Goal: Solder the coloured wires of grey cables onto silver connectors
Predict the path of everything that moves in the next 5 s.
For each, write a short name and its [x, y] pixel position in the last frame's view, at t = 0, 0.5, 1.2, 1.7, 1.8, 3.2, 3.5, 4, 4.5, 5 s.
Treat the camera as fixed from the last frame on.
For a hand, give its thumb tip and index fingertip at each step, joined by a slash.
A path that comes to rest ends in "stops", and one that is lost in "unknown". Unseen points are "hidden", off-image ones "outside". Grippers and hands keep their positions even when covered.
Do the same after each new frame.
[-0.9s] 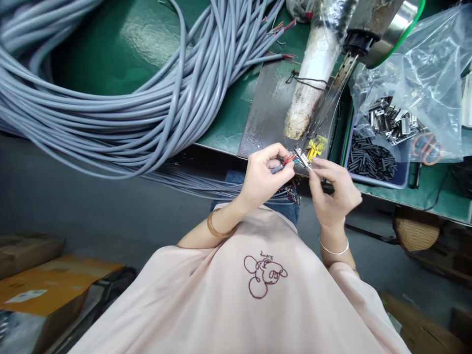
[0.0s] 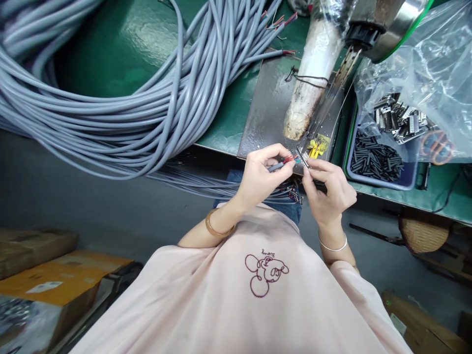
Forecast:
right hand: [305, 172]/[306, 176] [358, 188]/[371, 181] [306, 172]/[308, 176] [306, 166]/[308, 170] [306, 167]/[308, 171] [304, 169]/[306, 175] [303, 166]/[306, 171] stops

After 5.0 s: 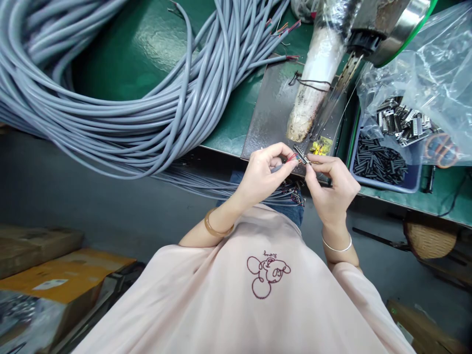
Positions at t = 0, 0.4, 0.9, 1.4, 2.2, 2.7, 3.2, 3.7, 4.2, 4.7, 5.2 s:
grey cable with coloured wires: [277, 167] [277, 165] [280, 173] [278, 168] [276, 167] [278, 169] [289, 189] [284, 182] [286, 179] [282, 170] [282, 163]
silver connector: [302, 155] [302, 152] [304, 163] [301, 154] [302, 154] [302, 157] [316, 185] [305, 178] [300, 171] [301, 163] [303, 154]
left hand: [299, 161]/[293, 165] [302, 157]/[292, 161] [302, 169]/[295, 171] [296, 163]/[293, 167] [296, 160]/[292, 164] [298, 164]/[292, 167] [303, 192]/[302, 193] [295, 180]/[293, 177] [297, 179]/[289, 178] [298, 169]/[289, 171] [296, 160]/[289, 163]
right hand: [308, 168]/[309, 172] [309, 165]/[309, 170] [317, 171]/[321, 177] [305, 170]/[306, 174] [306, 167]/[307, 173] [306, 172]/[309, 175] [313, 174]/[321, 178] [368, 176]/[381, 164] [313, 182]/[316, 183] [306, 177]/[307, 179] [308, 172]/[311, 174]

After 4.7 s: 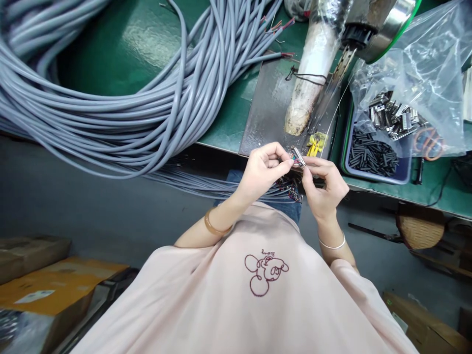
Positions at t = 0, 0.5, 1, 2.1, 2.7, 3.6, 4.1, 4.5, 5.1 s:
grey cable with coloured wires: [281, 164] [281, 157] [279, 157] [277, 165] [279, 158] [282, 172] [282, 189] [274, 184] [307, 218]
silver connector: [299, 157] [301, 148] [302, 147] [301, 154] [301, 148] [307, 164] [302, 170] [290, 163] [330, 221]
left hand: [296, 163]/[287, 165] [294, 154]/[287, 157] [295, 151]/[289, 155] [295, 162]/[289, 165] [296, 155]/[289, 158] [301, 174]/[299, 172] [291, 186]/[292, 187] [284, 183]/[286, 180] [314, 223]/[315, 221]
right hand: [304, 171]/[305, 172] [306, 165]/[309, 167] [306, 163]/[309, 164] [308, 168]/[310, 170] [305, 161]/[306, 163] [310, 165]/[315, 168] [315, 176]/[318, 175] [286, 190]/[288, 195] [365, 152]/[367, 150]

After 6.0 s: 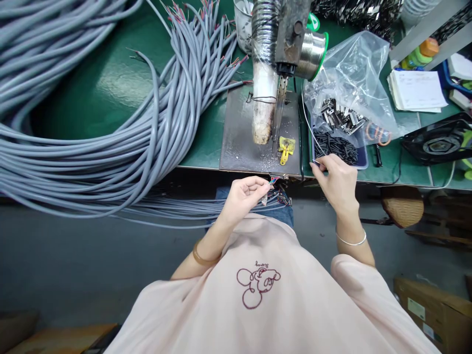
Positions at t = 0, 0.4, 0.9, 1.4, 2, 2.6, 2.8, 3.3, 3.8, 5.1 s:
grey cable with coloured wires: [264, 189] [259, 187] [287, 208] [265, 182] [261, 184] [265, 194] [270, 198] [257, 183] [254, 173] [251, 160]
silver connector: [279, 177] [272, 174] [310, 211] [275, 168] [272, 165] [283, 178] [284, 180] [276, 168] [272, 161] [272, 149]
small black sleeve: hidden hidden hidden [330, 154] [280, 176] [280, 196] [282, 201] hidden hidden hidden
left hand: [272, 186]/[270, 190] [267, 184]/[264, 188] [296, 208]/[295, 212] [274, 178]/[272, 184] [272, 178]/[272, 180] [276, 196]/[283, 188] [281, 201]/[286, 198] [272, 179]/[270, 182] [270, 170]/[266, 173] [266, 156]/[264, 161]
right hand: [312, 165]/[313, 165] [308, 169]/[307, 169] [330, 151]/[331, 149] [333, 157]/[330, 152] [286, 176]/[284, 179] [287, 174]/[286, 167] [283, 177]/[278, 174] [293, 172]/[290, 162] [281, 173]/[283, 174] [278, 160]/[277, 162]

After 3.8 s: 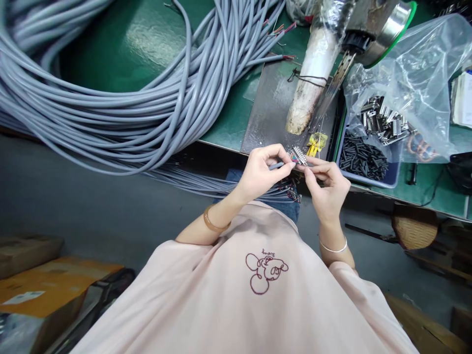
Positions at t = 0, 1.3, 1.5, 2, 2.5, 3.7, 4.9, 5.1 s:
grey cable with coloured wires: [277, 165] [278, 151] [279, 153] [279, 150] [280, 159] [284, 182] [284, 188] [283, 191]
silver connector: [299, 155] [305, 143] [303, 146] [303, 143] [302, 152] [305, 173] [307, 185] [308, 182]
left hand: [295, 165]/[289, 167] [295, 150]/[292, 155] [294, 152]/[291, 157] [295, 150]/[293, 154] [294, 158]/[293, 162] [291, 179]/[292, 186] [297, 187]/[296, 192] [296, 186]/[293, 194]
right hand: [306, 171]/[307, 173] [308, 156]/[306, 159] [306, 158]/[307, 162] [305, 154]/[305, 158] [307, 164]/[306, 166] [307, 178]/[308, 181] [308, 181]/[312, 182] [309, 175]/[311, 176]

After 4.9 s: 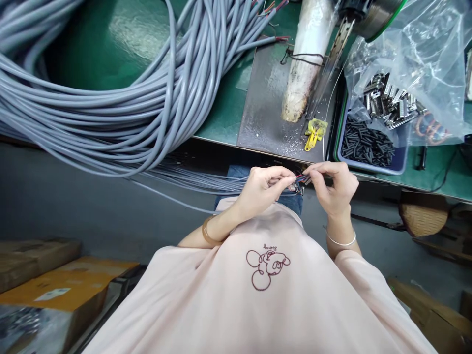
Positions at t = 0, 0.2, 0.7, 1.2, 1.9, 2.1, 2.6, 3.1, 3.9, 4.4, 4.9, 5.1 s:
grey cable with coloured wires: [284, 181] [283, 183] [277, 179] [269, 181] [282, 182] [282, 182] [278, 182] [283, 182] [278, 187] hidden hidden hidden
silver connector: [308, 176] [309, 173] [297, 172] [288, 180] [307, 173] [306, 171] [310, 173] [305, 167] [304, 178] hidden hidden hidden
grey cable with coloured wires: [169, 88] [169, 88] [169, 88] [169, 88] [169, 88] [169, 88] [169, 88] [169, 88] [169, 88] [171, 80] [185, 86] [182, 109]
left hand: [298, 179]/[297, 184] [296, 177]/[294, 186] [287, 180]/[282, 183] [275, 184]/[272, 185] [288, 185]/[286, 187] [286, 185]/[286, 186] [287, 187]/[288, 184] [284, 186]/[288, 182] [284, 193]/[286, 189] [195, 57]/[186, 60] [200, 82]/[193, 59] [194, 109]/[190, 87]
right hand: [309, 171]/[313, 172] [309, 165]/[312, 166] [355, 162]/[355, 164] unknown

